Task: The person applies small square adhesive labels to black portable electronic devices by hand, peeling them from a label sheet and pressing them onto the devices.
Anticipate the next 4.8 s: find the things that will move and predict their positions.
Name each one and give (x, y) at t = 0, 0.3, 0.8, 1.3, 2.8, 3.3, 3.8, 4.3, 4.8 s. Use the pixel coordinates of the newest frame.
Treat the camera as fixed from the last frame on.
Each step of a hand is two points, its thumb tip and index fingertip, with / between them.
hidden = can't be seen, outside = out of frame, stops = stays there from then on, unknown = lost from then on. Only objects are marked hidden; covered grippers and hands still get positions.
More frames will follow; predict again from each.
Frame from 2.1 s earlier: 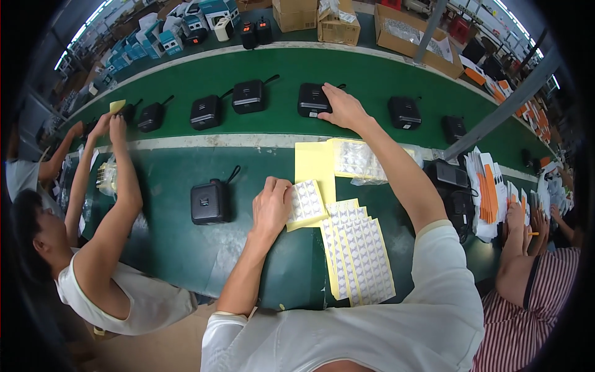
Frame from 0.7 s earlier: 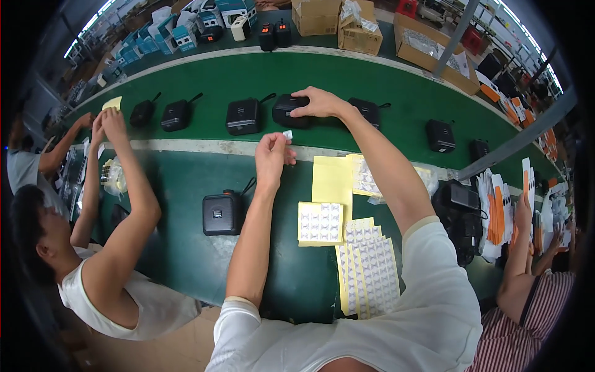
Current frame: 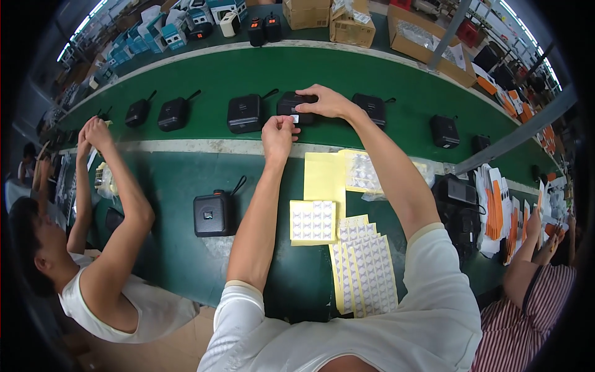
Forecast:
black speaker with strap: (296, 108) (304, 107) (316, 112) (333, 119) (401, 135) stops
black speaker with strap: (245, 113) (245, 113) (245, 113) (245, 113) (295, 114) (309, 110) (323, 110) (337, 121) (344, 121)
small white square label: (295, 118) (303, 118) (314, 127) hidden (358, 138) (358, 138) hidden hidden hidden
small white square label: hidden hidden hidden hidden (289, 137) (307, 121) (321, 123) (335, 136) (367, 142)
left hand: (291, 116)/(292, 119) (297, 116)/(297, 120) (301, 121)/(309, 129) (308, 180)/(307, 174) (285, 129)/(288, 130) (299, 117)/(301, 120) (309, 118)/(311, 122) (288, 145)/(288, 142) (326, 216)/(326, 211)
right hand: (297, 111)/(299, 93) (305, 113)/(305, 93) (314, 129)/(314, 97) (318, 131)/(320, 98) (300, 117)/(298, 96) (309, 111)/(307, 94) (318, 123)/(318, 96) (327, 130)/(329, 100) (316, 116)/(322, 89)

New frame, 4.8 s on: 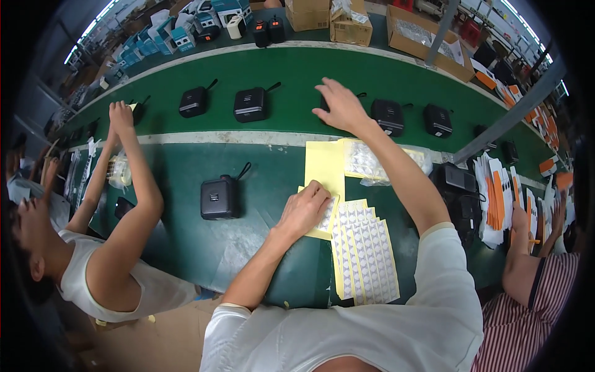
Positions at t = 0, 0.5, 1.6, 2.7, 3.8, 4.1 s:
black speaker with strap: (250, 105) (251, 101) (290, 105) (316, 105) (361, 115) (361, 115)
small white square label: (359, 123) (389, 128) stops
small white square label: hidden hidden (292, 116) (316, 121) (359, 126) (359, 126)
left hand: (327, 202)/(327, 197) (329, 205)/(327, 200) (288, 115)/(291, 119) (283, 144)/(285, 144) (267, 171)/(277, 173) (266, 172)/(276, 172)
right hand: (317, 109)/(322, 84) (267, 118)/(267, 86) (299, 108)/(297, 94) (318, 124)/(319, 95) (292, 166)/(284, 162) (289, 173)/(283, 169)

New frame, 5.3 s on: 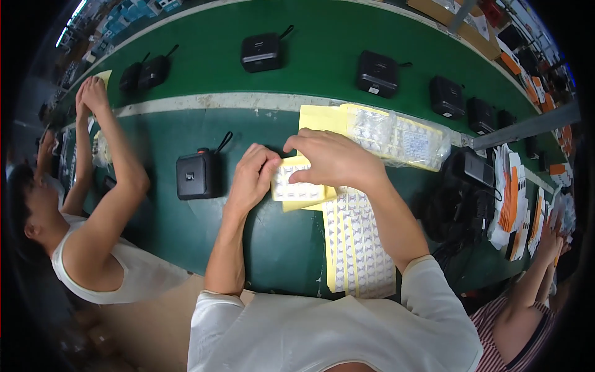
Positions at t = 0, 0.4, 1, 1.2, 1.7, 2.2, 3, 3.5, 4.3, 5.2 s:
small yellow label sheet: (299, 181) (300, 169) (303, 166) (304, 164) (296, 165) (298, 168) (306, 169) stops
black speaker with strap: (261, 52) (261, 52) (261, 52) (261, 52) (261, 52) (261, 52) (261, 52) (341, 54) (304, 63) (313, 58)
small white square label: hidden hidden hidden hidden hidden hidden (267, 152) (286, 102) (303, 76) (317, 75)
left hand: (277, 161)/(274, 160) (280, 154)/(277, 155) (277, 156)/(272, 153) (286, 157)/(281, 147) (271, 153)/(271, 152) (276, 155)/(273, 145) (260, 151)/(257, 151) (279, 100)/(280, 104) (298, 74)/(296, 77) (292, 152)/(290, 146)
right hand: (296, 176)/(295, 152) (298, 151)/(302, 145) (298, 141)/(303, 141) (304, 142)/(307, 141) (294, 148)/(303, 146) (297, 150)/(312, 152) (301, 146)/(300, 143) (346, 71)/(340, 38) (304, 67)/(311, 50) (313, 65)/(314, 38)

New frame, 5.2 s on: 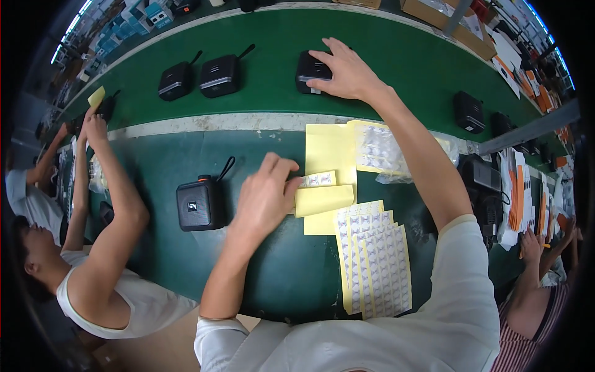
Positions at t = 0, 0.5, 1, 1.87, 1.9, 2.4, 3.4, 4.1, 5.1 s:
black speaker with orange buttons: (201, 205) (201, 205) (201, 205) (201, 205) (201, 205) (201, 205) (200, 204) (178, 156) (183, 164)
small yellow label sheet: (321, 193) (319, 199) (321, 201) (321, 201) (321, 201) (321, 201) (329, 211) (316, 218) (294, 191)
black speaker with strap: (314, 73) (454, 108) stops
black speaker with strap: (219, 76) (219, 76) (222, 78) (262, 76) (262, 76) (274, 73) (383, 78) stops
small white square label: hidden hidden (250, 106) (265, 84) (266, 86) (281, 88) (351, 100) stops
left hand: (295, 176)/(293, 169) (291, 192)/(291, 186) (261, 108)/(263, 111) (269, 85)/(271, 88) (269, 85)/(271, 89) (299, 113)/(295, 111) (325, 185)/(325, 177) (324, 187)/(319, 174) (290, 169)/(285, 167)
right hand: (311, 79)/(311, 50) (256, 87)/(253, 60) (248, 85)/(248, 53) (278, 75)/(281, 56) (279, 76)/(282, 56) (297, 79)/(294, 48) (224, 215)/(190, 162) (206, 166)/(165, 149) (308, 164)/(313, 162)

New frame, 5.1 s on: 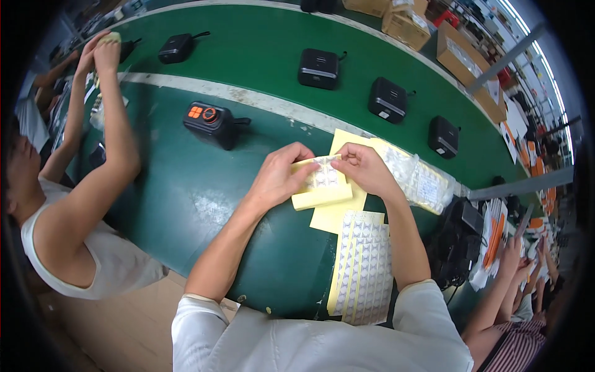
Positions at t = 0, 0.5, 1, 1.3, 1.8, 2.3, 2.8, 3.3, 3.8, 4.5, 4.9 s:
black speaker with strap: (319, 69) (319, 69) (319, 69) (319, 69) (352, 81) (331, 90) (330, 92) (335, 84) (399, 118) stops
small white square label: hidden hidden hidden (294, 156) (317, 107) (323, 99) (322, 101) (329, 100) (393, 131) stops
left hand: (314, 164)/(308, 161) (309, 164)/(307, 157) (306, 164)/(308, 160) (297, 153)/(296, 152) (321, 98)/(322, 103) (325, 91)/(326, 95) (325, 92)/(320, 99) (329, 168)/(326, 158) (308, 169)/(303, 160) (298, 158)/(296, 153) (301, 158)/(301, 155)
right hand: (330, 164)/(334, 164) (321, 169)/(333, 175) (321, 169)/(336, 173) (327, 185)/(344, 182) (349, 93)/(356, 60) (333, 82)/(342, 72) (332, 86)/(343, 73) (338, 84)/(350, 58) (315, 160)/(312, 148) (314, 158)/(315, 162) (317, 158)/(318, 156)

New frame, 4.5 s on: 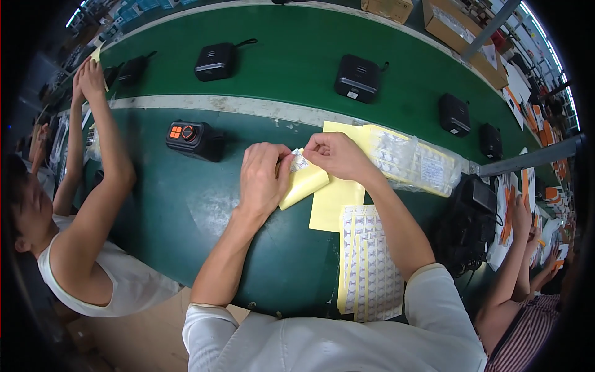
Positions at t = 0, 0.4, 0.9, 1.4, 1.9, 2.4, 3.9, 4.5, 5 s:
small yellow label sheet: (301, 179) (304, 180) (304, 178) (304, 178) (299, 177) (299, 177) (298, 177) (291, 165) (307, 175)
black speaker with strap: (216, 61) (216, 61) (216, 61) (233, 60) (304, 91) (310, 93) (377, 76) stops
small white square label: hidden hidden hidden (294, 153) (295, 101) (294, 106) (370, 89) stops
left hand: (287, 157)/(285, 154) (290, 157)/(289, 155) (292, 156)/(288, 154) (290, 155)/(287, 152) (285, 100)/(287, 103) (282, 104)/(284, 108) (272, 149)/(271, 145) (269, 153)/(268, 160) (279, 153)/(279, 163)
right hand: (306, 155)/(308, 158) (309, 154)/(311, 151) (260, 79)/(262, 48) (252, 75)/(264, 44) (309, 93)/(315, 75) (303, 104)/(315, 81) (289, 154)/(292, 148) (293, 152)/(300, 145) (299, 157)/(302, 149)

